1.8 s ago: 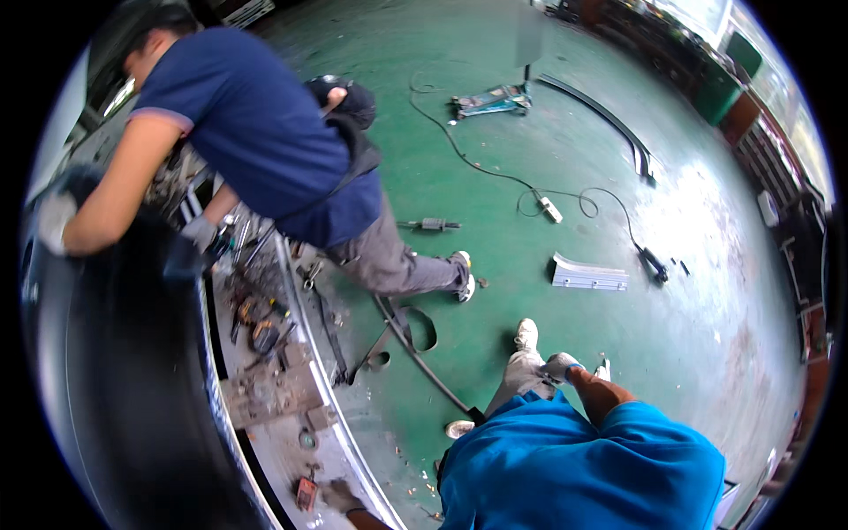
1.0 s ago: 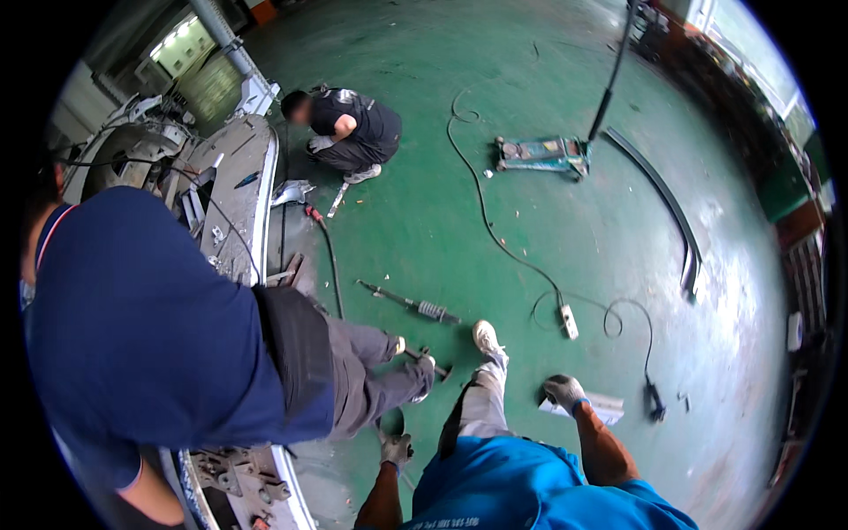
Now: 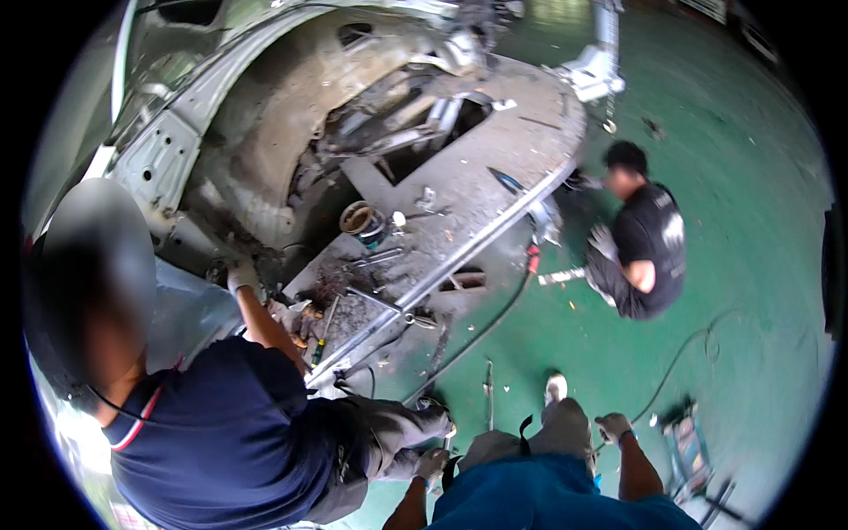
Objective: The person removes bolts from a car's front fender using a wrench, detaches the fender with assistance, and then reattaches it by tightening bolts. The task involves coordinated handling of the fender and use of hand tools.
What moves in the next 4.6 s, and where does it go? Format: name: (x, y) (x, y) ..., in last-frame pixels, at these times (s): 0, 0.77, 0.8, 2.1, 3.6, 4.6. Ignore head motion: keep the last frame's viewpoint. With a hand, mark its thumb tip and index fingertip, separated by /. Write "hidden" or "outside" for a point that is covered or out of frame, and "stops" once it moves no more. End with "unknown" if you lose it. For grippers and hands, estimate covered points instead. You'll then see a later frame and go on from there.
left hand: (441, 452)/(444, 452) (423, 368)/(427, 369) (418, 370)/(422, 370) (232, 269)/(224, 278) stops
right hand: (595, 431)/(601, 430) (478, 274)/(480, 268) (454, 267)/(456, 262) (257, 268)/(251, 252) (265, 262)/(262, 260) (260, 254)/(252, 261)

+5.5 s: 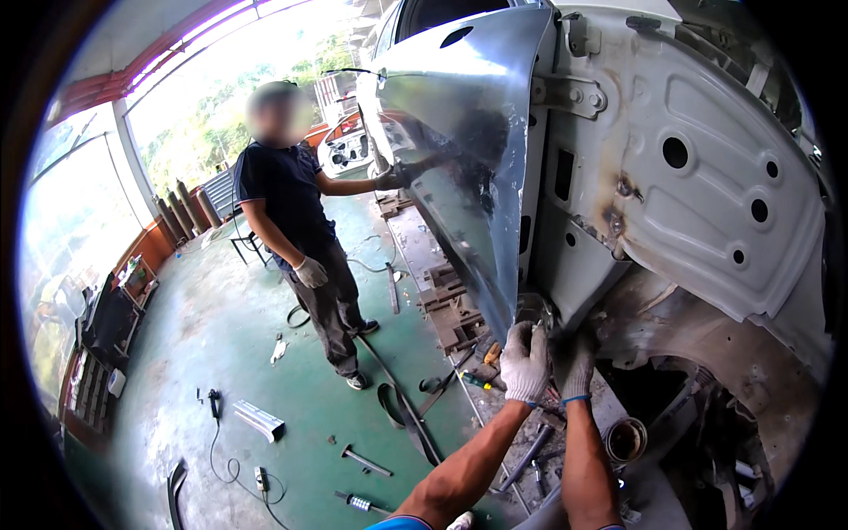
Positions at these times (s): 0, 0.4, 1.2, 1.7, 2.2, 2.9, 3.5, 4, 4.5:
ratchet wrench with socket extension: (538, 474) (538, 474) (538, 474) (538, 474) (538, 474) (540, 471) (548, 482) (533, 451) (671, 366)
left hand: (541, 330)/(536, 327) (518, 409)/(515, 405) (531, 474)/(532, 471) (554, 465)/(551, 453) (468, 438)/(467, 436) (383, 526)/(384, 527) (447, 502)/(448, 504) (508, 401)/(522, 407) (570, 254)/(599, 261)
right hand: (561, 339)/(572, 324) (550, 345)/(566, 342) (612, 417)/(628, 403) (592, 446)/(610, 429) (593, 445)/(599, 442) (551, 470)/(554, 479) (536, 486)/(541, 485) (543, 470)/(539, 445) (670, 416)/(672, 335)

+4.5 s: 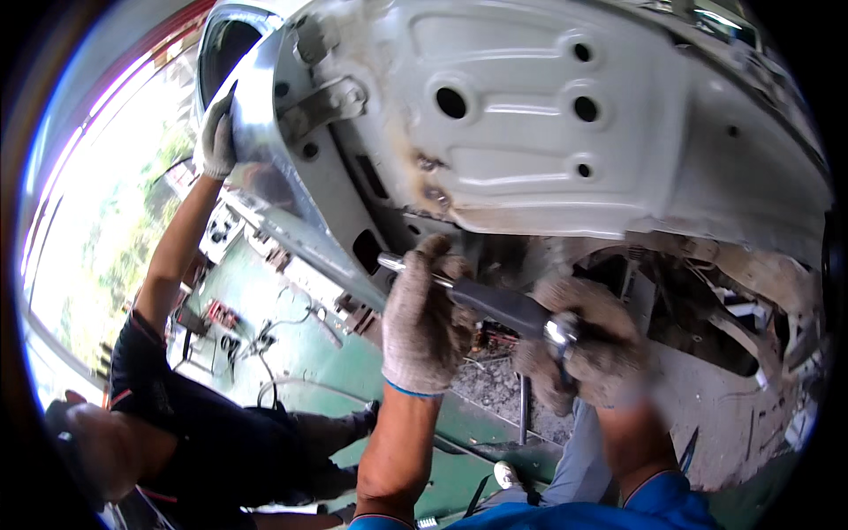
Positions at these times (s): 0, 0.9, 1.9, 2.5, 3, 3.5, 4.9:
ratchet wrench with socket extension: (546, 331) (486, 241) (450, 188) (445, 202) (437, 209) (438, 209) (455, 202)
left hand: (400, 260)/(439, 241) (387, 196)/(433, 199) (356, 143)/(394, 139) (345, 137)/(381, 132) (343, 135)/(375, 130) (385, 198)/(346, 160) (428, 169)/(433, 129)
right hand: (577, 372)/(535, 292) (463, 253)/(477, 201) (417, 184)/(418, 162) (403, 178)/(403, 169) (430, 243)/(409, 217) (406, 289)/(414, 274) (415, 268)/(443, 247)

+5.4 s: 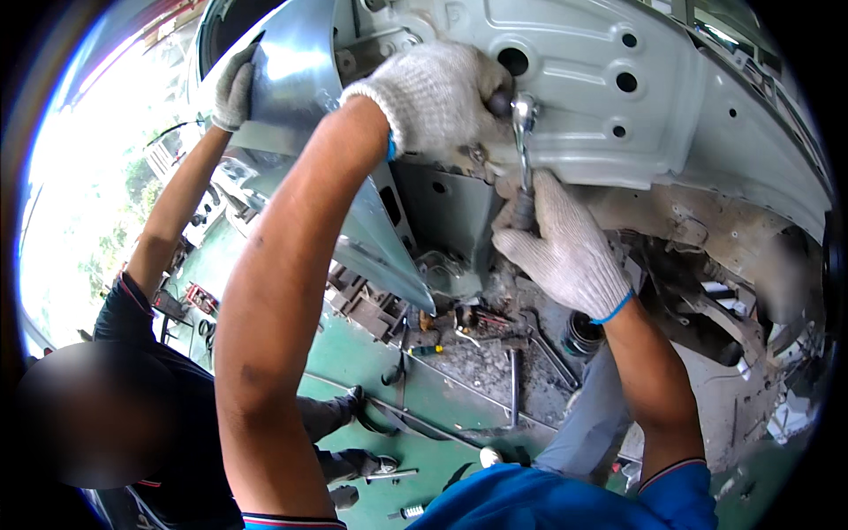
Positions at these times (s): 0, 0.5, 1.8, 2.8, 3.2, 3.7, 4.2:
ratchet wrench with socket extension: (523, 156) (525, 155) (477, 191) (525, 151) (539, 152) (545, 153) (535, 154)
left hand: (479, 132)/(493, 91) (486, 128)/(488, 90) (527, 103)/(502, 81) (491, 114)/(472, 94) (509, 115)/(484, 98) (522, 126)/(504, 99) (497, 119)/(494, 104)
right hand: (506, 238)/(514, 210) (503, 234)/(521, 212) (484, 257)/(481, 259) (494, 239)/(493, 229) (511, 226)/(516, 213) (509, 226)/(503, 202) (498, 228)/(489, 205)

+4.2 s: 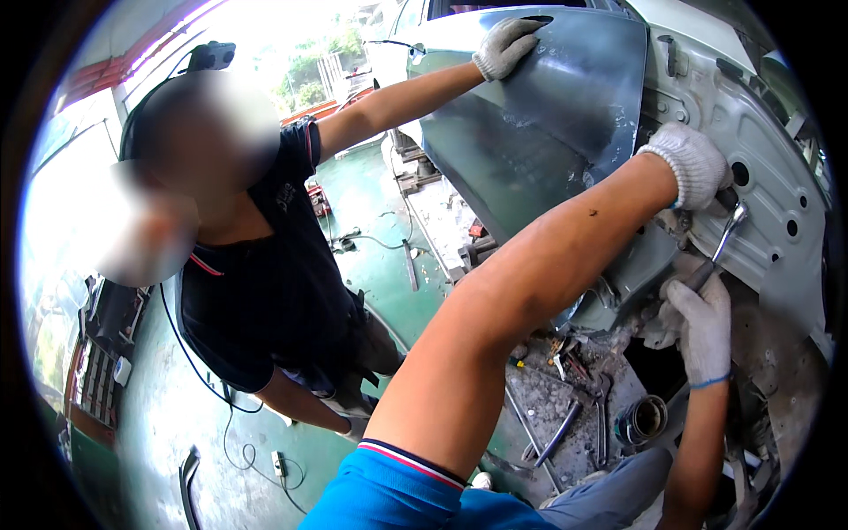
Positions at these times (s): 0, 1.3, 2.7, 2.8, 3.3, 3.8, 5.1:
ratchet wrench with socket extension: (725, 241) (718, 242) (702, 246) (702, 242) (711, 232) (727, 241) (719, 240)
left hand: (710, 201)/(710, 188) (712, 201)/(705, 169) (704, 203)/(695, 169) (706, 203)/(697, 167) (703, 205)/(691, 170) (697, 192)/(696, 175) (707, 195)/(704, 164)
right hand: (684, 279)/(680, 260) (683, 289)/(690, 270) (606, 319)/(608, 301) (616, 317)/(618, 312) (702, 276)/(683, 260) (705, 274)/(691, 257) (679, 284)/(683, 277)

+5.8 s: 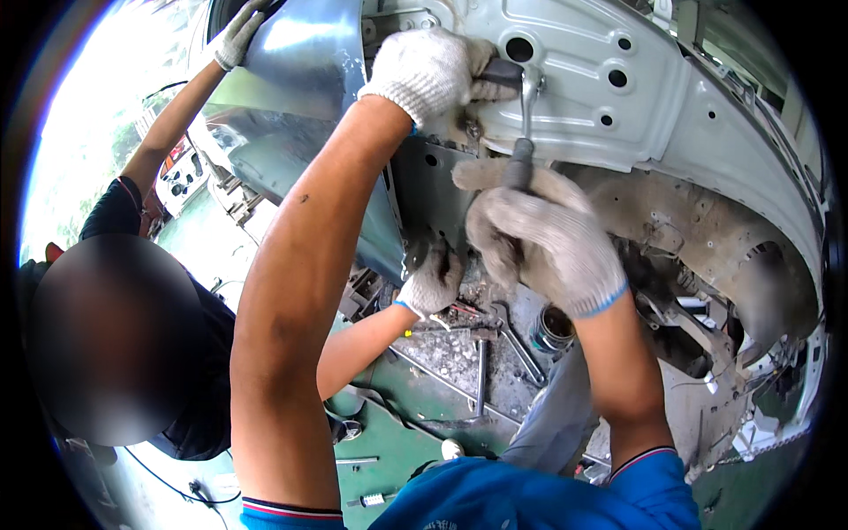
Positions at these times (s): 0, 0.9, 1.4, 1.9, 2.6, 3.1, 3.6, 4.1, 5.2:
ratchet wrench with socket extension: (526, 125) (535, 135) (530, 135) (520, 130) (529, 140) (526, 136) (515, 134) (521, 143) (521, 138)
left hand: (496, 94)/(467, 65) (509, 93)/(490, 69) (472, 78)/(477, 59) (470, 71)/(482, 49) (467, 72)/(466, 55) (458, 71)/(463, 52) (459, 66)/(458, 56) (454, 73)/(463, 52) (458, 79)/(458, 58)
right hand: (491, 201)/(472, 181) (495, 193)/(499, 177) (503, 188)/(513, 187) (502, 192)/(510, 187) (487, 208)/(486, 214) (484, 210)/(466, 193) (483, 210)/(482, 199) (491, 199)/(492, 183) (492, 205)/(491, 199)

